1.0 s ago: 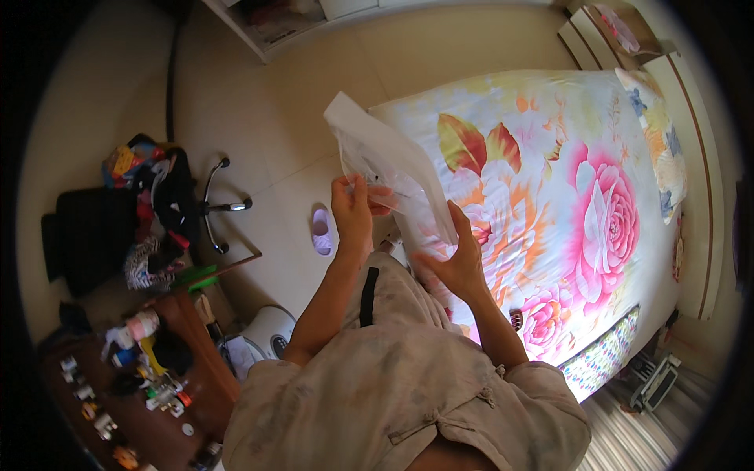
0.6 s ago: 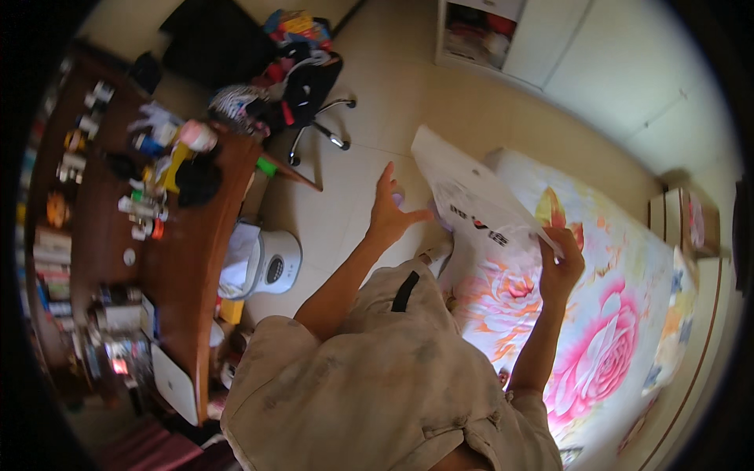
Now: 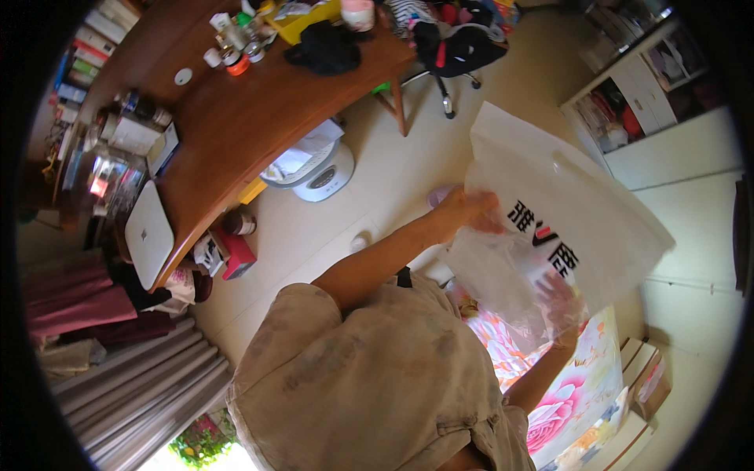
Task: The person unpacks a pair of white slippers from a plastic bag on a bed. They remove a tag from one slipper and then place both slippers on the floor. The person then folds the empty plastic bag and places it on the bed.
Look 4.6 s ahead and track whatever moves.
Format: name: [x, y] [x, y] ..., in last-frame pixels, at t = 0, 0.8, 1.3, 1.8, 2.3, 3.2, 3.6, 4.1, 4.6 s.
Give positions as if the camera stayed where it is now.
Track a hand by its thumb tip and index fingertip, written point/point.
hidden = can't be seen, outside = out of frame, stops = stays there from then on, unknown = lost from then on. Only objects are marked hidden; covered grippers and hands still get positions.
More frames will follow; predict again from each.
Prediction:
white translucent plastic bag: [548, 230] [361, 151] [327, 187] [389, 209] [374, 215] [322, 175] [329, 171] [321, 159] [313, 154]
left hand: [495, 197]/[499, 200] [307, 160]/[311, 162] [222, 190]/[261, 177] [328, 222]/[329, 187] [348, 235]/[343, 231] [307, 165]/[308, 181] [316, 164]/[328, 187] [297, 156]/[302, 156] [301, 159]/[311, 173]
right hand: [581, 302]/[572, 276] [434, 166]/[428, 157] [406, 140]/[409, 147] [455, 141]/[447, 140] [461, 172]/[449, 175] [409, 224]/[407, 231] [399, 222]/[398, 229] [407, 237]/[406, 244] [416, 241]/[412, 246]

